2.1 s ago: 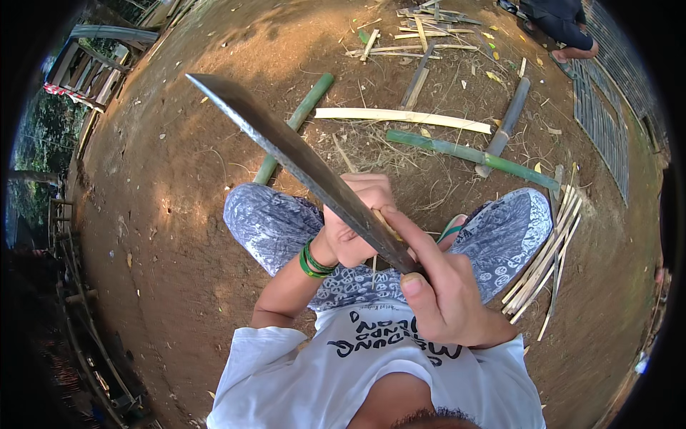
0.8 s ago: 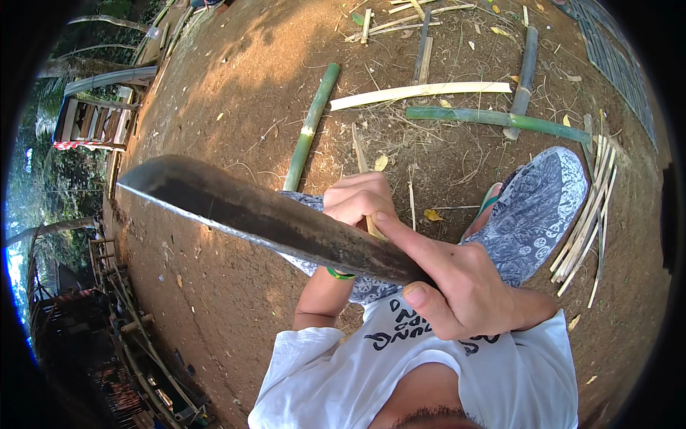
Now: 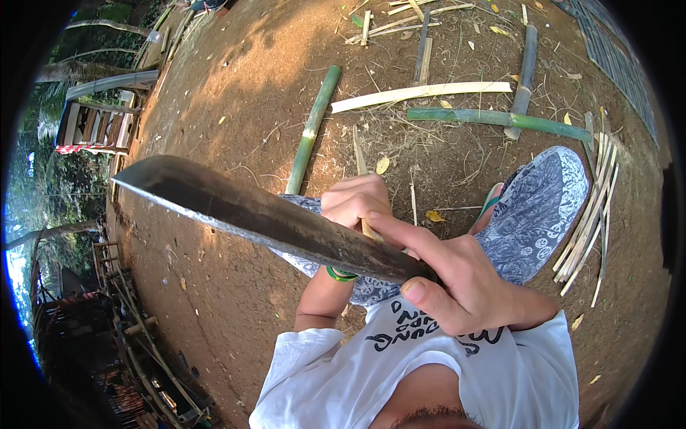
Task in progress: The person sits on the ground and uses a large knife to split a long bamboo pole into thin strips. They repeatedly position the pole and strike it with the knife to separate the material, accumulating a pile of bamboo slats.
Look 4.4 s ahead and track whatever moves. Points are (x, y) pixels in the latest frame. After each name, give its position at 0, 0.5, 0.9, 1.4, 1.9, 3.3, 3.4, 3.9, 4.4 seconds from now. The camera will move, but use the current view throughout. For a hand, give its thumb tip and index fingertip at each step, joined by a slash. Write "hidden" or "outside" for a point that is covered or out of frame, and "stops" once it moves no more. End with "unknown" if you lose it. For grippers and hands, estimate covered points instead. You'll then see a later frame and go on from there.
large machete knife: (281, 223) (300, 210) (331, 161) (380, 140) (405, 122) (384, 132) (387, 130) (359, 177) (364, 175)
long flat bamboo strip: (366, 198) (379, 187) (396, 166) (409, 178) (412, 173) (402, 190) (404, 188) (405, 184) (406, 197)
left hand: (403, 228)/(381, 221) (429, 246)/(391, 217) (428, 210)/(400, 196) (433, 198)/(422, 194) (449, 193)/(442, 186) (462, 232)/(452, 192) (462, 231)/(451, 191) (448, 238)/(429, 213) (455, 250)/(434, 217)
right hand: (404, 293)/(384, 212) (421, 282)/(394, 207) (434, 255)/(418, 193) (453, 236)/(436, 188) (468, 223)/(446, 182) (475, 217)/(432, 213) (475, 216)/(433, 212) (462, 248)/(428, 207) (466, 252)/(437, 218)

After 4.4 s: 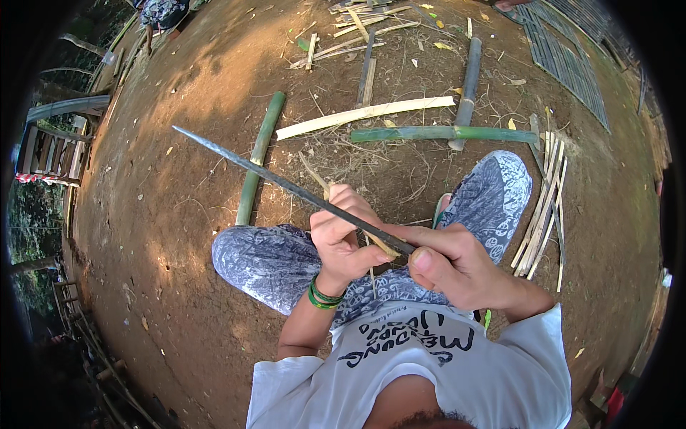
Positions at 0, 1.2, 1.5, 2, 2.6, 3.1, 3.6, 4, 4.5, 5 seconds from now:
large machete knife: (305, 194) (317, 176) (300, 190) (307, 211) (299, 214) (296, 217) (303, 208) (310, 181) (297, 217) (286, 223)
long flat bamboo strip: (348, 212) (351, 223) (348, 222) (349, 221) (339, 233) (344, 230) (346, 225) (341, 228) (340, 232) (341, 248)
left hand: (400, 255)/(377, 228) (376, 244)/(365, 220) (360, 235)/(354, 207) (363, 233)/(356, 220) (351, 239)/(344, 225) (355, 222)/(344, 222) (356, 233)/(346, 219) (349, 240)/(346, 218) (344, 220)/(335, 196) (384, 308)/(339, 282)
right hand: (410, 255)/(379, 228) (407, 240)/(380, 214) (402, 256)/(373, 223) (390, 257)/(367, 225) (386, 261)/(357, 230) (371, 255)/(350, 228) (375, 244)/(357, 222) (378, 229)/(364, 219) (373, 251)/(354, 221) (354, 253)/(339, 217)

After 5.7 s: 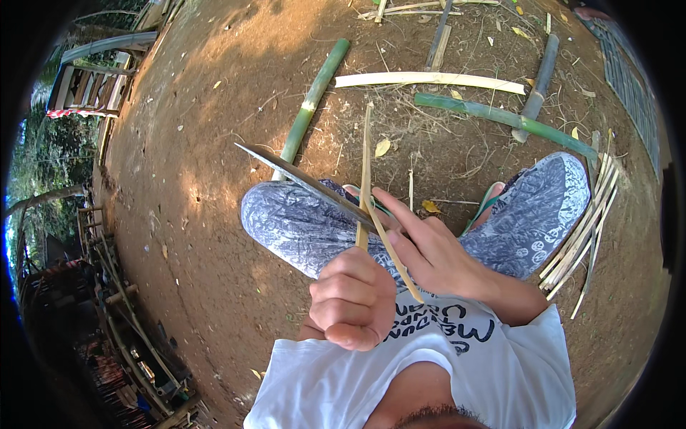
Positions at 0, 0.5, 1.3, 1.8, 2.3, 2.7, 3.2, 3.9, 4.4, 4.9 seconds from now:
large machete knife: (316, 188) (350, 147) (363, 129) (352, 146) (379, 121) (350, 136) (390, 114) (388, 111) (406, 117) (420, 161)
long flat bamboo strip: (364, 204) (415, 166) (403, 132) (404, 131) (398, 127) (396, 124) (398, 120) (390, 113) (379, 111) (345, 95)
thin bamboo offcut: hidden hidden hidden hidden (450, 141) (415, 159) (414, 145) (465, 126) (451, 82) (451, 82)
left hand: (313, 346)/(365, 319) (344, 268)/(393, 273) (336, 207)/(377, 226) (335, 203)/(374, 225) (314, 196)/(359, 221) (310, 194)/(354, 219) (310, 185)/(350, 213) (298, 172)/(337, 202) (275, 173)/(320, 199) (234, 140)/(259, 145)
right hand: (391, 235)/(386, 186) (425, 219)/(426, 165) (416, 182)/(412, 147) (410, 189)/(407, 167) (405, 174)/(402, 157) (403, 170)/(397, 166) (410, 148)/(408, 163) (409, 142)/(413, 159) (415, 142)/(418, 159) (425, 182)/(437, 168)

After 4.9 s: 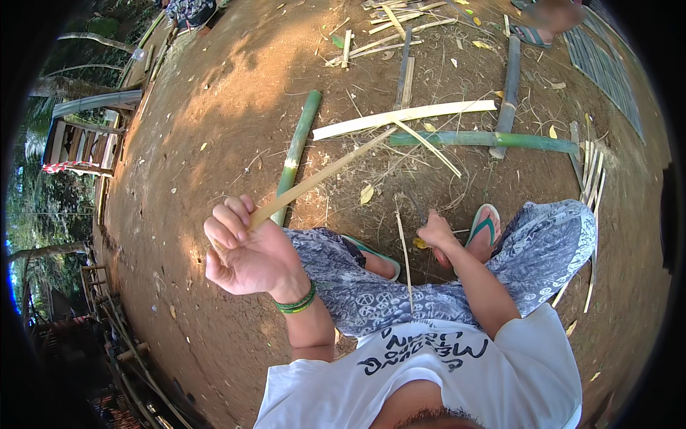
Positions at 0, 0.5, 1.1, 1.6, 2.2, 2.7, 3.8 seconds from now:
large machete knife: (413, 209) (410, 193) (402, 188) (393, 201) (411, 179) (420, 161) (372, 153)
long flat bamboo strip: (316, 180) (316, 179) (394, 236) (393, 237) (381, 228) (308, 177) (350, 236)
left hand: (206, 253)/(234, 253) (203, 247)/(229, 257) (309, 248)/(338, 264) (375, 249)/(369, 248) (376, 276)/(376, 257) (252, 203)/(295, 175) (325, 280)/(366, 227)
right hand: (421, 231)/(431, 212) (411, 211)/(416, 227) (410, 215)/(407, 241) (383, 231)/(388, 238) (403, 205)/(403, 213) (413, 195)/(414, 199) (467, 283)/(408, 240)

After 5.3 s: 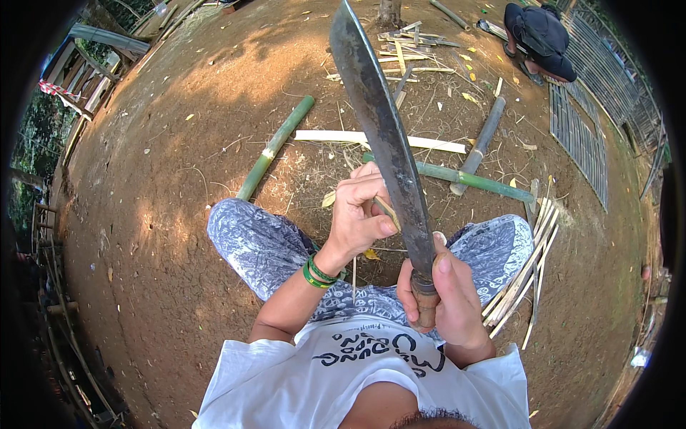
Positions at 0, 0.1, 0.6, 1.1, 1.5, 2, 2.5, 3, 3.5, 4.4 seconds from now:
large machete knife: (391, 150) (391, 150) (392, 150) (406, 151) (404, 153) (426, 200) (424, 164) (437, 122) (442, 120) (433, 99)
long flat bamboo strip: (377, 201) (377, 200) (379, 198) (398, 199) (396, 194) (389, 179) (382, 163) (412, 153) (422, 157) (417, 155)
left hand: (393, 234)/(381, 213) (393, 235)/(382, 213) (399, 230)/(383, 208) (420, 229)/(394, 208) (398, 206)/(392, 176) (516, 125)/(539, 43) (518, 90)/(539, 13) (424, 156)/(426, 163) (439, 161)/(423, 171) (440, 165)/(428, 173)
right hand: (447, 249)/(396, 251) (450, 248)/(398, 261) (445, 247)/(399, 254) (456, 248)/(416, 235) (453, 239)/(423, 213) (458, 238)/(423, 229) (463, 210)/(424, 214) (473, 187)/(435, 207) (480, 186)/(443, 199) (477, 191)/(443, 181)

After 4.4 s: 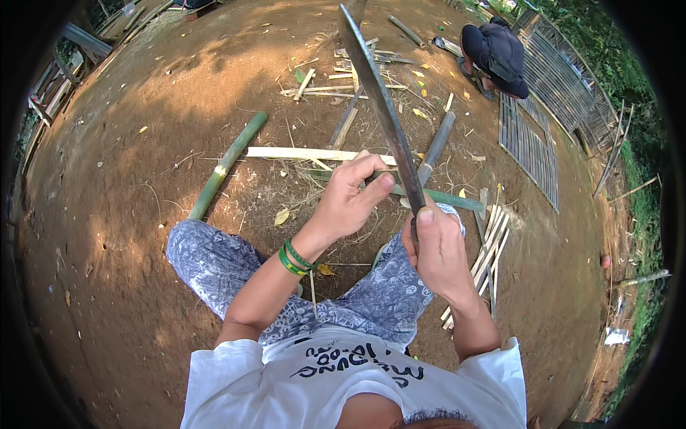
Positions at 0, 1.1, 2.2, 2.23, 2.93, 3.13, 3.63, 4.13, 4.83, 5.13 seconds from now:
large machete knife: (390, 123) (401, 120) (401, 117) (399, 115) (381, 113) (384, 113) (351, 132) (328, 141) (308, 161) (337, 141)
long flat bamboo strip: (373, 175) (372, 168) (372, 163) (372, 162) (368, 165) (374, 168) (351, 182) (344, 192) (331, 212) (326, 212)
left hand: (395, 184)/(383, 191) (395, 168)/(384, 179) (400, 160)/(385, 170) (399, 159)/(386, 170) (397, 165)/(374, 128) (402, 187)/(385, 135) (375, 186)/(374, 169) (362, 206)/(351, 182) (344, 214)/(332, 209) (321, 224)/(312, 218)
right hand: (431, 206)/(398, 198) (433, 188)/(405, 228) (437, 169)/(412, 224) (437, 169)/(412, 224) (423, 172)/(405, 210) (425, 174)/(403, 209) (400, 186)/(369, 217) (380, 210)/(350, 206) (370, 228)/(350, 211) (382, 210)/(361, 199)

